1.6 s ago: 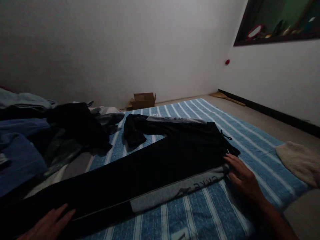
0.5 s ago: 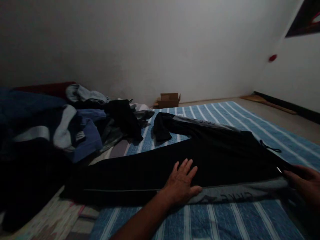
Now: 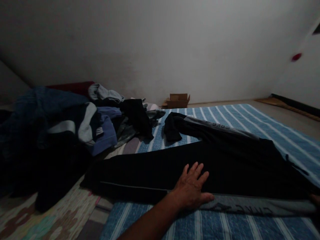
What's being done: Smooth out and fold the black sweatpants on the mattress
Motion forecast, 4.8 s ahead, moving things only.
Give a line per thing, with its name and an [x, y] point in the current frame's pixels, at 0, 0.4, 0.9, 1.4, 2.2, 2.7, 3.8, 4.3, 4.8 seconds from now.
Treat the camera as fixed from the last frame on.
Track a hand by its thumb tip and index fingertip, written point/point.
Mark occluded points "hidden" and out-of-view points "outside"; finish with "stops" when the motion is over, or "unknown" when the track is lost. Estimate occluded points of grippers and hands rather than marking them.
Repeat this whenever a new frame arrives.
black sweatpants with gray side panels: [205, 159] [204, 158] [203, 156] [206, 154] [201, 151] stops
left hand: [216, 199]/[209, 173] [215, 198]/[209, 172] [211, 197]/[209, 171] [209, 195]/[208, 171] [207, 186]/[202, 167] [200, 181]/[196, 162] [197, 176]/[196, 161] [227, 147]/[230, 148] [225, 149]/[228, 150]

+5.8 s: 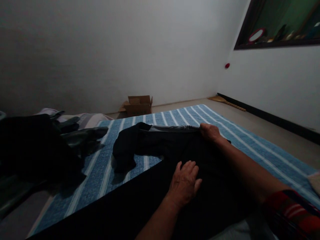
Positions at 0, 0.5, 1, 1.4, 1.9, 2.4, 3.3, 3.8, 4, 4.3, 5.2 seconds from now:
black sweatpants with gray side panels: [165, 176] [166, 176] [166, 175] [168, 214] stops
left hand: [201, 182]/[200, 170] [205, 185]/[205, 172] [207, 187]/[206, 172] [207, 187]/[206, 172] [206, 198]/[197, 176] [188, 203]/[175, 180] [150, 232]/[139, 203] outside/[107, 224] outside/[104, 226] outside outside
right hand: [201, 130]/[202, 130] [214, 138]/[213, 136] [217, 134]/[215, 133] [204, 168]/[199, 164] [207, 183]/[205, 168] [210, 186]/[207, 168] [211, 185]/[208, 168] unknown

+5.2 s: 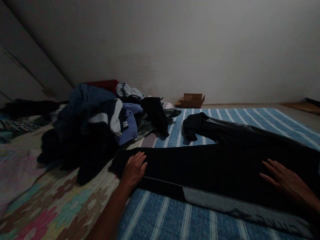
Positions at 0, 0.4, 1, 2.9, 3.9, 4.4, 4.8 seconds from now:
black sweatpants with gray side panels: [218, 167] [218, 167] [215, 168] [219, 157] stops
left hand: [146, 162]/[147, 157] [151, 161]/[157, 155] [151, 155]/[155, 153] [149, 146]/[149, 146] [306, 196]/[296, 186] [296, 189]/[292, 187] [295, 185]/[295, 187]

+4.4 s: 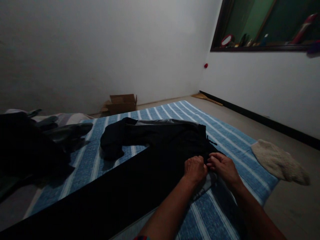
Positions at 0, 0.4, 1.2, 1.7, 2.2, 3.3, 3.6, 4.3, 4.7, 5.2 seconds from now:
left hand: [203, 165]/[202, 163] [202, 162]/[203, 163] [205, 163]/[205, 166] [204, 161]/[204, 165] [203, 160]/[204, 163] [205, 159]/[206, 164] [204, 158]/[206, 161] [203, 160]/[205, 162] [202, 163]/[206, 162] [200, 163]/[206, 162]
right hand: [209, 157]/[208, 156] [205, 154]/[207, 151] [205, 151]/[206, 147] [206, 150]/[208, 146] [207, 149]/[207, 146] [204, 147]/[204, 142] [203, 148]/[204, 143] [213, 150]/[210, 150] [214, 151]/[216, 156] [217, 152]/[220, 157]

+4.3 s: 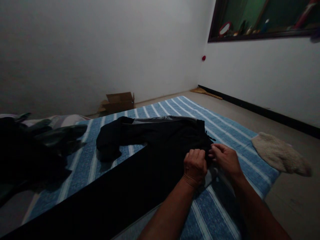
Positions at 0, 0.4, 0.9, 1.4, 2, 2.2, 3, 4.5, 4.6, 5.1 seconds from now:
left hand: [202, 157]/[204, 159] [201, 159]/[205, 159] [199, 160]/[205, 159] [199, 160]/[202, 155] [201, 161]/[203, 155] [200, 161]/[202, 152] [194, 145]/[197, 143] [202, 164]/[197, 153] [202, 164]/[197, 154] [203, 167]/[197, 154]
right hand: [211, 147]/[209, 146] [213, 147]/[215, 151] [216, 147]/[220, 153] [217, 147]/[220, 153] [202, 153]/[197, 153] [202, 154]/[198, 152] [202, 155]/[198, 153] [203, 160]/[199, 154] [203, 159]/[199, 155] [197, 156]/[194, 152]

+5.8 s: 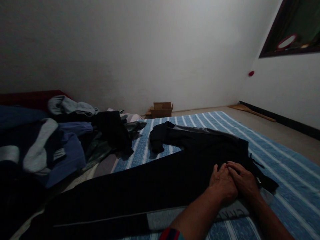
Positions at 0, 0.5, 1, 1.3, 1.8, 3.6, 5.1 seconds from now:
black sweatpants with gray side panels: [182, 170] [182, 170] [182, 170] [182, 170] [182, 170] [185, 169] [178, 185]
left hand: [239, 186]/[234, 170] [236, 186]/[229, 167] [236, 184]/[226, 168] [234, 185]/[226, 170] [167, 145]/[159, 134] [118, 145]/[119, 143] [99, 161]/[96, 166]
right hand: [229, 168]/[225, 166] [228, 168]/[224, 166] [228, 169]/[224, 168] [228, 169]/[224, 168] [227, 169]/[223, 168] [216, 134]/[216, 133] [231, 155]/[233, 158]

